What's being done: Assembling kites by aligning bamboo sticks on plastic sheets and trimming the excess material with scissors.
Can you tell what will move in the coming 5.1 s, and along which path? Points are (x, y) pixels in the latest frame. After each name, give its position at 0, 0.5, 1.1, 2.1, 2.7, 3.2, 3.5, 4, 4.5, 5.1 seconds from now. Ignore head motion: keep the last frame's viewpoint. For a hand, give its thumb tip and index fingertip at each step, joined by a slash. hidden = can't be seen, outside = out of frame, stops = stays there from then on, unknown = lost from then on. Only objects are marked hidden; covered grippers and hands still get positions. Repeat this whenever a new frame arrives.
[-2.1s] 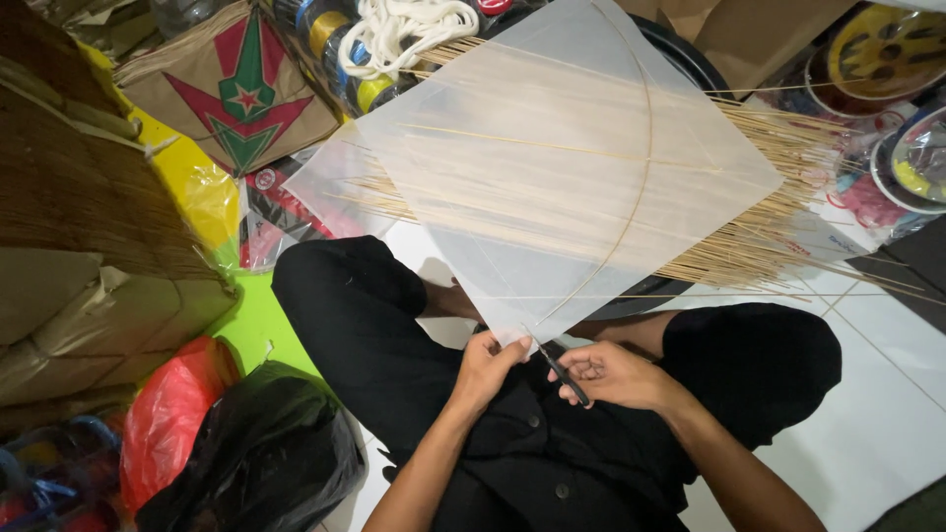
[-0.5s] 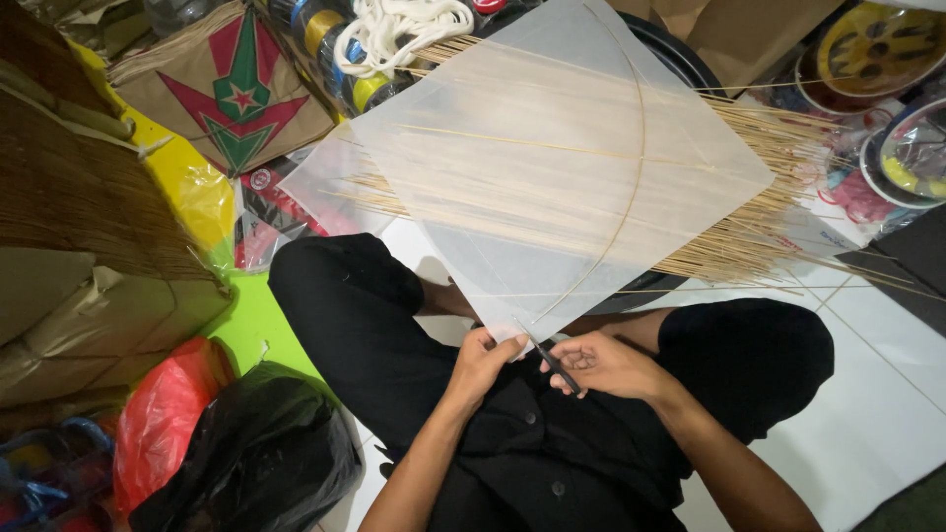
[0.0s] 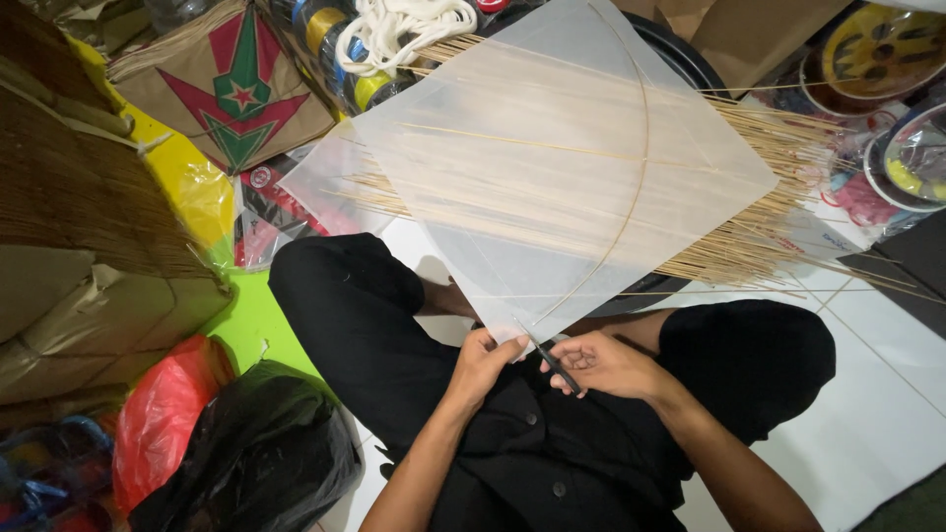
left hand: (529, 342)/(524, 354) (530, 344)/(526, 355) (520, 330)/(515, 345) stops
right hand: (548, 383)/(547, 378) (549, 384)/(547, 378) (547, 386)/(548, 380) (545, 386)/(543, 376) (543, 384)/(536, 372) (539, 381)/(531, 369) (539, 382)/(533, 370) (540, 383)/(533, 372) (539, 376)/(558, 357) (540, 390)/(569, 386)

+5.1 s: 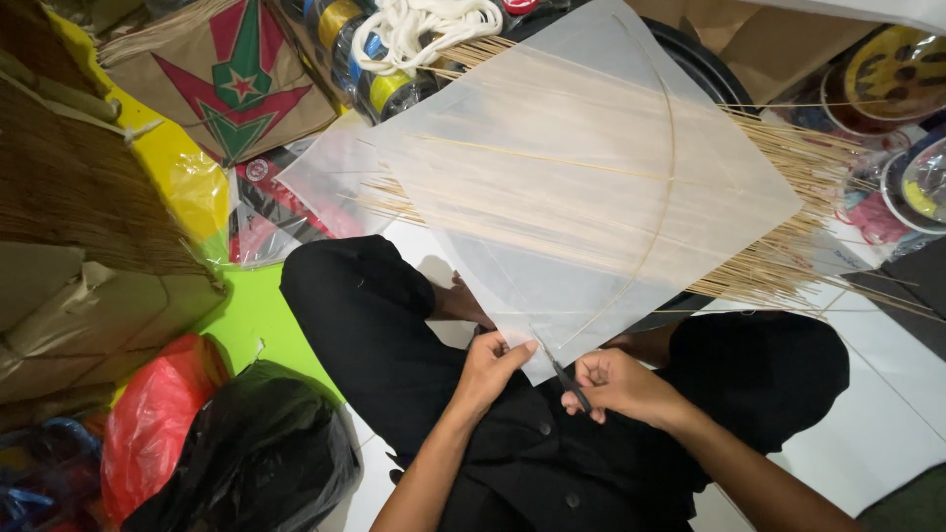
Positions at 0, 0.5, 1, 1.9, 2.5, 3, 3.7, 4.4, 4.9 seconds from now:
black-handled scissors: (566, 380) (587, 389) (590, 383) (571, 384) (571, 383) (571, 381) (572, 381) (575, 384) (581, 382)
left hand: (537, 345)/(532, 357) (536, 342)/(529, 357) (525, 349)/(529, 355) (530, 363)/(534, 362) (531, 360)/(535, 358) (532, 358)/(535, 362) (531, 349)/(531, 356) stops
right hand: (561, 402)/(591, 399) (598, 427)/(619, 404) (605, 415)/(589, 409) (575, 417)/(576, 412) (573, 416)/(564, 401) (573, 410)/(564, 398) (574, 411)/(560, 388) (576, 410)/(562, 387) (584, 411)/(576, 394)

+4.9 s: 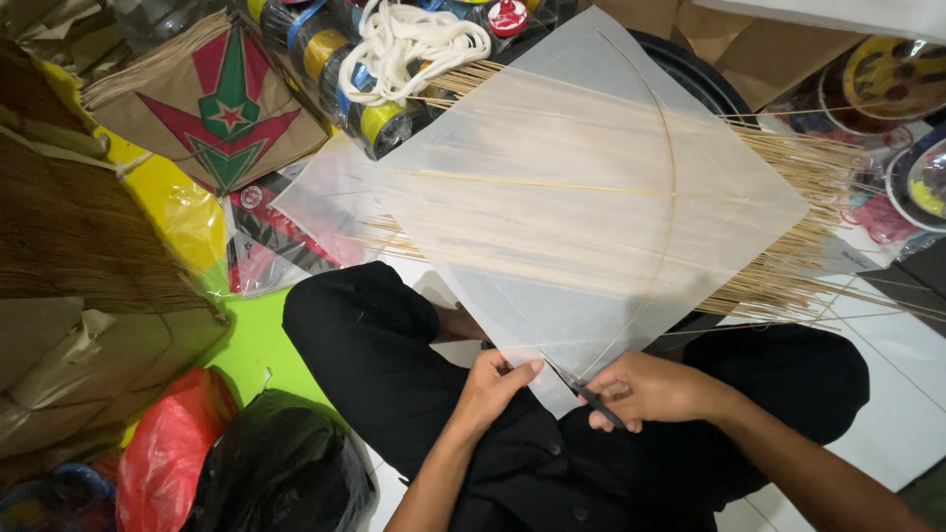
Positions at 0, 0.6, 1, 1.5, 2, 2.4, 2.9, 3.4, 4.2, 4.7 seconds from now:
left hand: (539, 365)/(540, 375) (539, 366)/(536, 380) (540, 368)/(536, 380) (537, 367)/(528, 384) (509, 361)/(516, 343) (510, 374)/(519, 368) (515, 365)/(518, 342) (516, 364)/(520, 353) (524, 371)/(528, 366) (530, 364)/(532, 367)

